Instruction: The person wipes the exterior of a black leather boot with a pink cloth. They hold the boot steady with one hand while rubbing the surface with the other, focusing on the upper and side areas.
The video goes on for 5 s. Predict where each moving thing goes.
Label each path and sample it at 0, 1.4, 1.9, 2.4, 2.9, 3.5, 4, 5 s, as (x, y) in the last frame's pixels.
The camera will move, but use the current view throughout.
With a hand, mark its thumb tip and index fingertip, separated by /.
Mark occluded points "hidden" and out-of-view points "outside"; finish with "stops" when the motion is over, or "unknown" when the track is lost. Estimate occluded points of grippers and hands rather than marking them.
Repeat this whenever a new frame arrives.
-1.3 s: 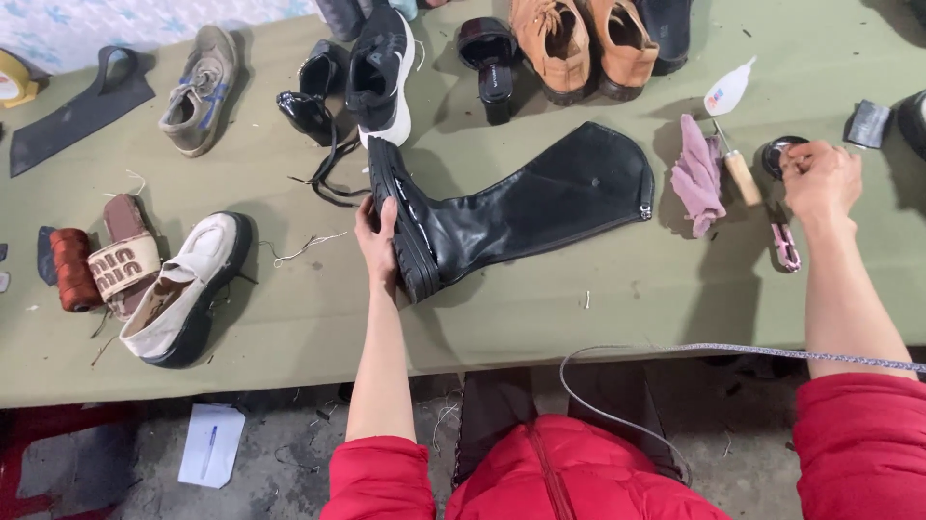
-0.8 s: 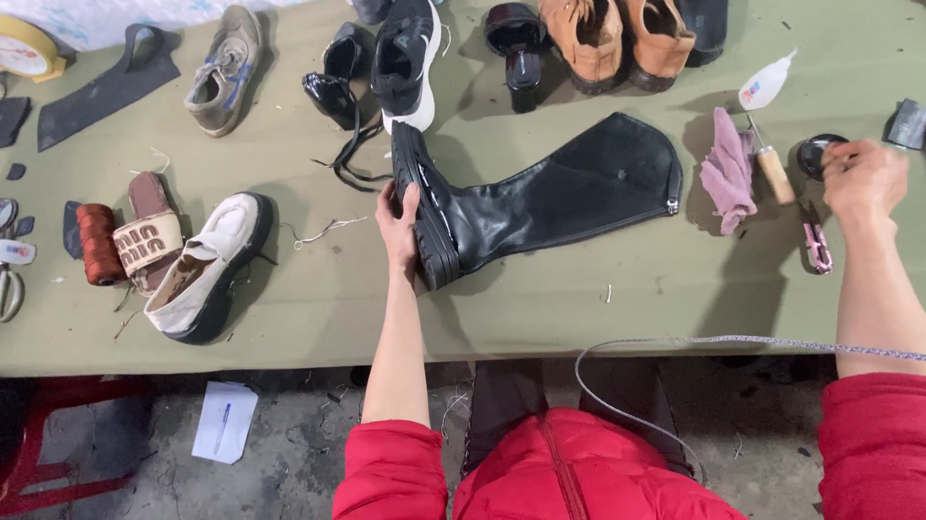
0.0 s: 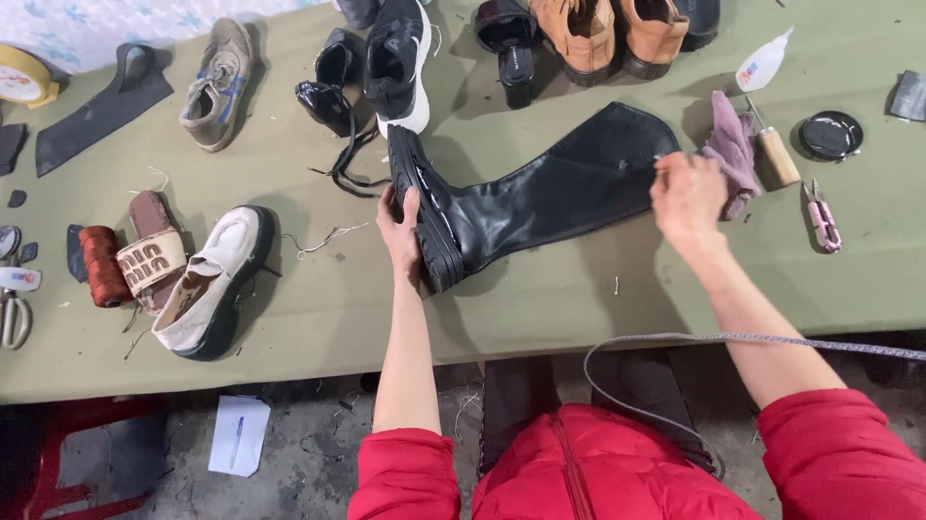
small brown polish applicator: (658, 162) hidden hidden (514, 188) (526, 164) (538, 145) (539, 161) (575, 172)
right hand: (659, 179)/(660, 172) (596, 171)/(591, 163) (552, 177)/(552, 170) (526, 194)/(526, 186) (535, 171)/(536, 161) (548, 158)/(552, 147) (542, 167)/(545, 159) (579, 191)/(577, 178)

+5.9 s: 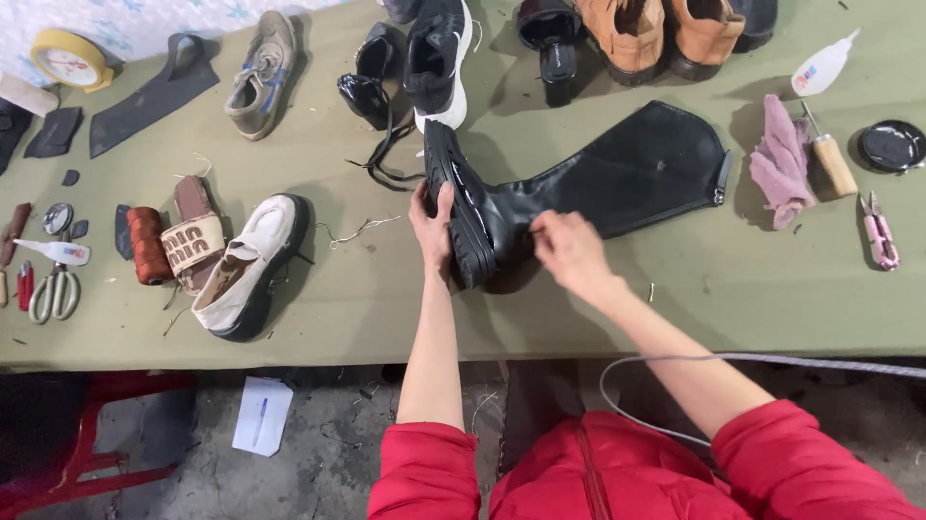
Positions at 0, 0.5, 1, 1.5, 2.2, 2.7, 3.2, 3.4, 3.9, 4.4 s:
small brown polish applicator: (532, 231) (550, 224) hidden hidden hidden hidden (679, 102) (670, 105) (622, 123) (653, 123)
right hand: (544, 243)/(540, 229) (566, 238)/(559, 228) (585, 224)/(579, 215) (666, 168)/(665, 156) (611, 163)/(608, 164) (660, 120)/(658, 115) (685, 112)/(689, 103) (674, 106)/(684, 109) (623, 138)/(639, 116) (641, 131)/(648, 122)

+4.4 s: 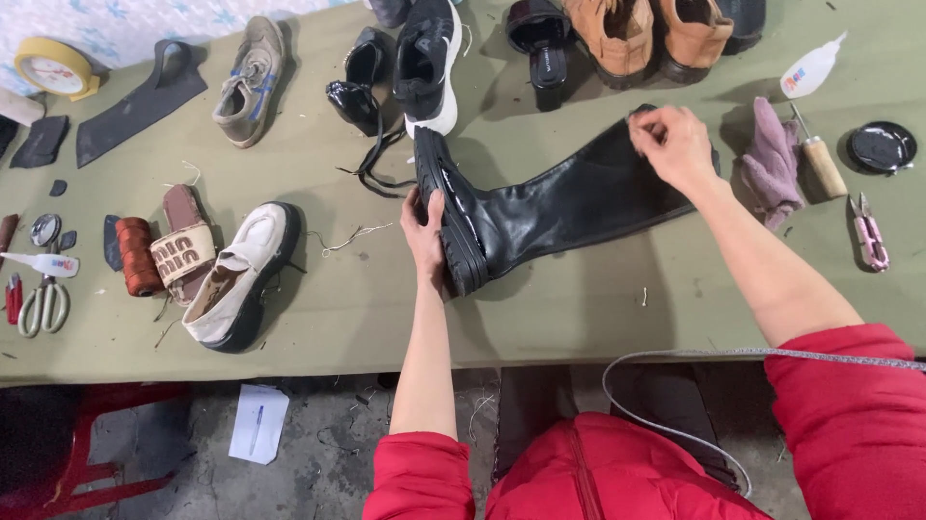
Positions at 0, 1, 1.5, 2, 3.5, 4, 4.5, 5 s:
tall black leather boot: (551, 209) (552, 209) (557, 201) (558, 191) (548, 206) stops
small brown polish applicator: (645, 127) (622, 126) (517, 194) (514, 191) (557, 191) (557, 204) (606, 191) (622, 186)
right hand: (633, 135)/(640, 127) (623, 138)/(625, 135) (518, 203)/(518, 193) (515, 202)/(516, 193) (560, 203)/(565, 198) (563, 220)/(567, 214) (607, 210)/(611, 202) (630, 202)/(634, 193)

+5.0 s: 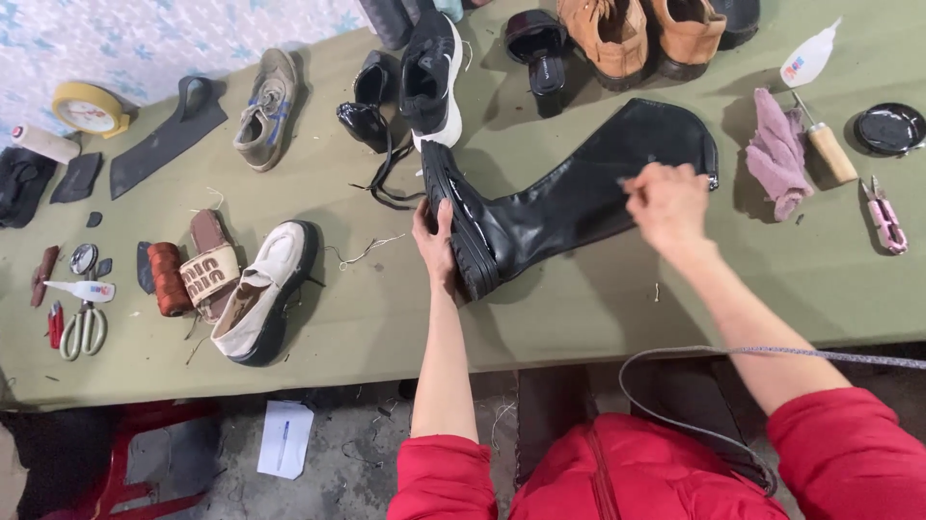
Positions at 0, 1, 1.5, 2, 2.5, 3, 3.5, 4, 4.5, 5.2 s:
small brown polish applicator: (628, 185) (607, 167) (652, 127) (678, 111) (651, 104) (539, 185) (515, 195) (519, 205) (568, 187) (511, 222)
right hand: (636, 201)/(641, 192) (624, 170)/(628, 170) (656, 135)/(664, 134) (672, 119)/(678, 112) (651, 112)/(656, 105) (551, 191)/(553, 185) (518, 202)/(520, 196) (528, 212)/(531, 206) (574, 193)/(580, 192) (522, 229)/(524, 222)

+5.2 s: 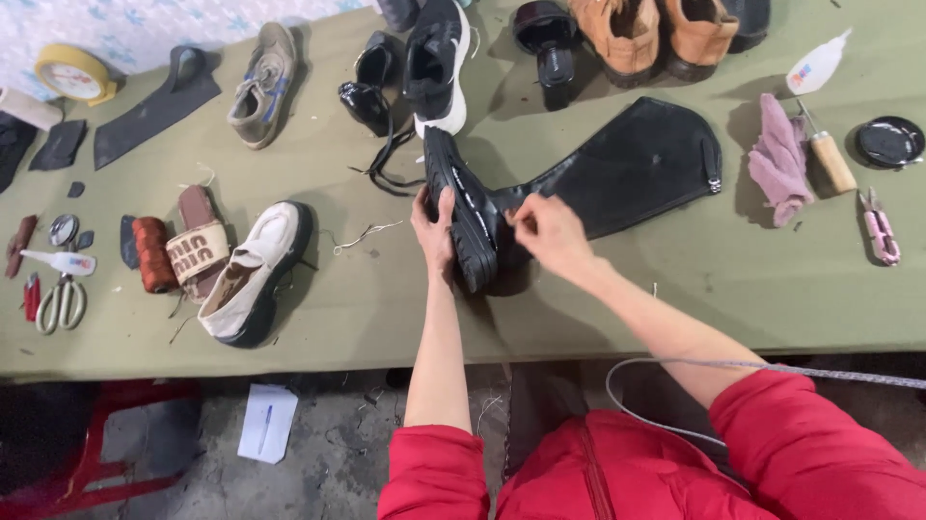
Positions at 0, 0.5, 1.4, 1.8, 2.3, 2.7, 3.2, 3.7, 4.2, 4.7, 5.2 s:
small brown polish applicator: (512, 217) (541, 214) (631, 177) (613, 172) (635, 139) (680, 121) (624, 131) (591, 129) (560, 162) (553, 178) (524, 206)
right hand: (523, 225)/(526, 218) (555, 225)/(558, 220) (641, 187)/(643, 184) (625, 180)/(628, 176) (647, 148)/(652, 147) (680, 132)/(686, 126) (632, 136)/(638, 134) (607, 136)/(610, 129) (567, 168)/(571, 167) (560, 185)/(563, 181) (523, 217)/(525, 209)

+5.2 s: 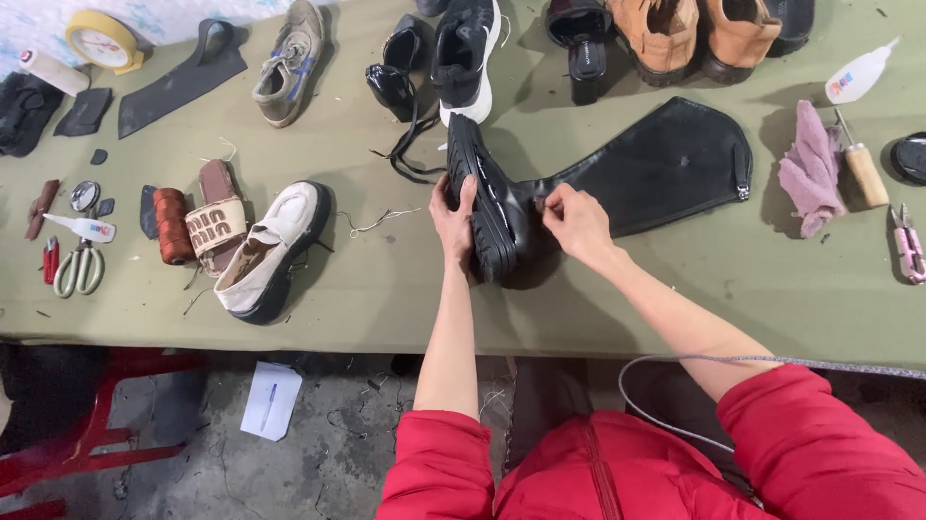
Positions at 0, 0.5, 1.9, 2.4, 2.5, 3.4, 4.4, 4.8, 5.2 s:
tall black leather boot: (593, 191) (593, 194) (596, 195) (589, 192) (589, 193) (592, 195) (594, 194) (583, 206) (581, 206)
small brown polish applicator: (544, 204) (542, 211) (490, 156) (477, 113) (479, 115) (487, 142) (533, 182) (598, 152) (587, 165)
right hand: (543, 215)/(545, 207) (545, 217)/(547, 211) (497, 164)/(498, 158) (485, 118)/(484, 115) (487, 119)/(485, 116) (492, 150)/(493, 149) (544, 188)/(541, 183) (602, 164)/(601, 156) (616, 157)/(613, 168)

